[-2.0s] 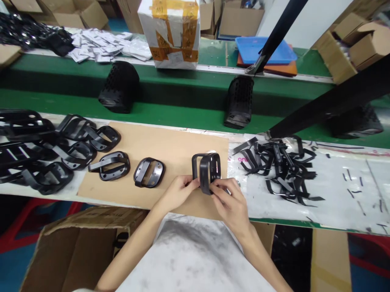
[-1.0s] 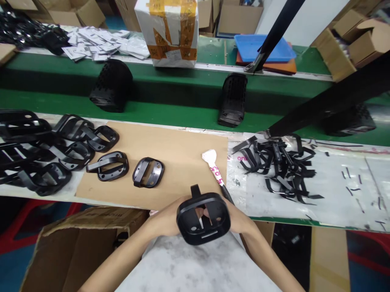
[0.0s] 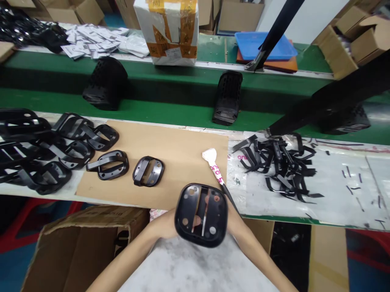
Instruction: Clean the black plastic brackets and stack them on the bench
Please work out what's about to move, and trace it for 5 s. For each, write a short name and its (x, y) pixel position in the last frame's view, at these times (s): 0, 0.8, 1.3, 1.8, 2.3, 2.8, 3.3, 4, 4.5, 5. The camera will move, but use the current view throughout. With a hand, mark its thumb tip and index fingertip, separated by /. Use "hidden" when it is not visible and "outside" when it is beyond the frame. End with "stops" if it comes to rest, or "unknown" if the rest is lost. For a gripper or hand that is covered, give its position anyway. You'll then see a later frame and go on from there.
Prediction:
black plastic bracket with loop handle: (201, 215) (211, 176) (198, 179) (195, 190) (198, 177) (195, 161) (201, 159) (202, 154) stops
hammer with head wrapped in white plastic: (220, 180) (220, 180) (220, 180) (220, 180) (220, 180) (226, 177) (222, 194) (220, 185) (217, 185) (212, 185)
left hand: (203, 219)/(194, 228) (201, 192)/(195, 198) (194, 181)/(188, 192) (200, 185)/(199, 190) (192, 175)/(191, 180) (188, 156)/(189, 157) (189, 157)/(187, 160) (191, 156)/(187, 157) stops
right hand: (202, 198)/(206, 205) (204, 183)/(201, 191) (205, 199)/(204, 178) (207, 184)/(204, 187) (218, 182)/(214, 172) (228, 187)/(226, 181) (226, 199)/(218, 193) (224, 193)/(219, 178) (221, 194)/(217, 179) (219, 195)/(219, 178)

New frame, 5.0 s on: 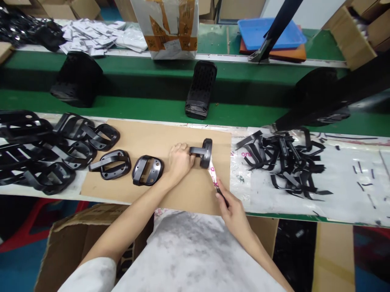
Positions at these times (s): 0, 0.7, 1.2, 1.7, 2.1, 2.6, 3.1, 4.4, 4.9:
black plastic bracket with loop handle: (204, 152) (205, 150) (192, 149) (196, 179) (211, 196) (211, 191) (207, 196) (188, 191) (36, 142)
hammer with head wrapped in white plastic: (216, 183) (234, 180) (230, 176) (227, 172) stops
left hand: (192, 153)/(190, 153) (192, 152)/(190, 152) (194, 149)/(193, 151) (200, 161)/(196, 171) (207, 173)/(202, 174) (197, 170)/(202, 182) (197, 180)/(199, 192) (169, 192)/(169, 194) (36, 150)/(50, 156)
right hand: (223, 194)/(222, 176) (231, 193)/(235, 176) (231, 189)/(230, 172) (224, 183)/(220, 171) (218, 178)/(213, 168) (220, 177)/(214, 165) (216, 183)/(208, 172) (211, 187)/(205, 183) (208, 186)/(204, 182)

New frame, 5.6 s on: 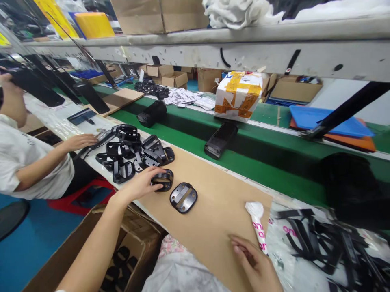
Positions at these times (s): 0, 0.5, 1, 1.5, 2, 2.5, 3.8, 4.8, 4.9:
black plastic bracket with loop handle: (161, 179) (154, 165) (191, 186) (228, 208) (234, 210) (226, 209) (231, 210) (235, 215) (235, 215)
thin black U-shaped strip: hidden hidden hidden (300, 208) (244, 212) (239, 212) (233, 211) (234, 217) (237, 219)
left hand: (165, 180)/(166, 172) (161, 157)/(159, 155) unknown
right hand: (234, 246)/(230, 239) (235, 245)/(228, 238) (284, 225)/(278, 218) (308, 224)/(301, 222) (249, 236)/(244, 231) (245, 240)/(239, 234) (237, 233)/(232, 232) (240, 234)/(233, 229) (243, 234)/(237, 229)

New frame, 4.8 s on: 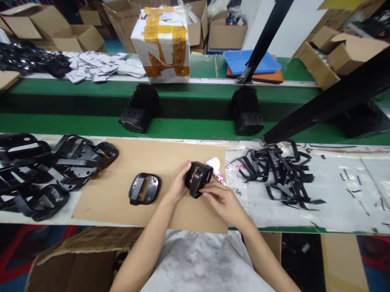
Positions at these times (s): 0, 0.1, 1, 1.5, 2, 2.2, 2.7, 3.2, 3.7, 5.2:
black plastic bracket with loop handle: (199, 178) (199, 179) (203, 186) (202, 187) (202, 187) (201, 187) (201, 187) (204, 197) (206, 203) (207, 198)
thin black U-shaped strip: (196, 182) (199, 182) (204, 186) (203, 187) (202, 188) (202, 187) (201, 187) (204, 197) (205, 203) (205, 200)
left hand: (193, 163)/(196, 166) (193, 162)/(196, 167) (195, 169)/(197, 177) (195, 168)/(195, 177) (195, 168)/(195, 179) (195, 168)/(194, 179) (195, 168)/(194, 178) (192, 177)/(195, 186) (192, 183)/(195, 195) (202, 206)/(198, 212)
right hand: (204, 193)/(197, 193) (206, 191)/(201, 190) (203, 196)/(210, 166) (203, 195)/(207, 167) (205, 197)/(208, 169) (205, 198)/(207, 170) (204, 197)/(207, 170) (206, 205)/(205, 173) (213, 217)/(206, 176) (199, 217)/(202, 178)

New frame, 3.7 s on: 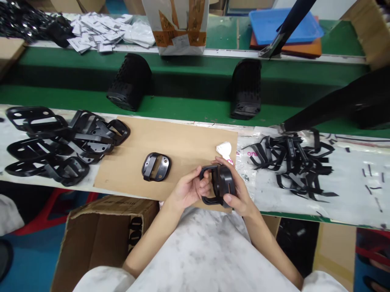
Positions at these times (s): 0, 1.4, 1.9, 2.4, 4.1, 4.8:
black plastic bracket with loop handle: (217, 185) (216, 181) (213, 185) (208, 175) (212, 148) (214, 150)
hammer with head wrapped in white plastic: (233, 170) (233, 170) (233, 170) (233, 170) hidden (242, 178)
thin black U-shaped strip: (216, 185) (214, 182) (205, 186) (203, 174) (207, 146) (209, 148)
left hand: (203, 166)/(206, 177) (211, 187)/(206, 192) (206, 194)/(203, 196) (200, 175)/(199, 181) (202, 148)/(200, 150) (202, 150)/(201, 150)
right hand: (224, 198)/(218, 160) (208, 197)/(214, 161) (205, 201)/(202, 169) (207, 194)/(214, 162) unknown

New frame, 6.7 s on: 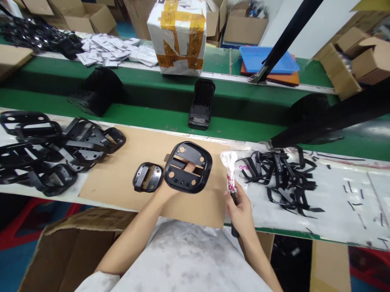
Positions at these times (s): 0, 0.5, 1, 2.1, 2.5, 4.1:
black plastic bracket with loop handle: (188, 167) (204, 183) (212, 177) (211, 164) stops
hammer with head wrapped in white plastic: (232, 189) (224, 196) (231, 187) (237, 181) (220, 196) (221, 196)
thin black U-shaped strip: (188, 168) (198, 182) (206, 177) (206, 161) stops
left hand: (199, 172)/(196, 165) (203, 188)/(188, 199) (196, 179)/(192, 178) (198, 163)/(198, 163) stops
right hand: (225, 190)/(227, 177) (210, 199)/(213, 195) (219, 186)/(224, 192) (234, 180)/(232, 169) (219, 200)/(221, 184) (217, 195)/(218, 181)

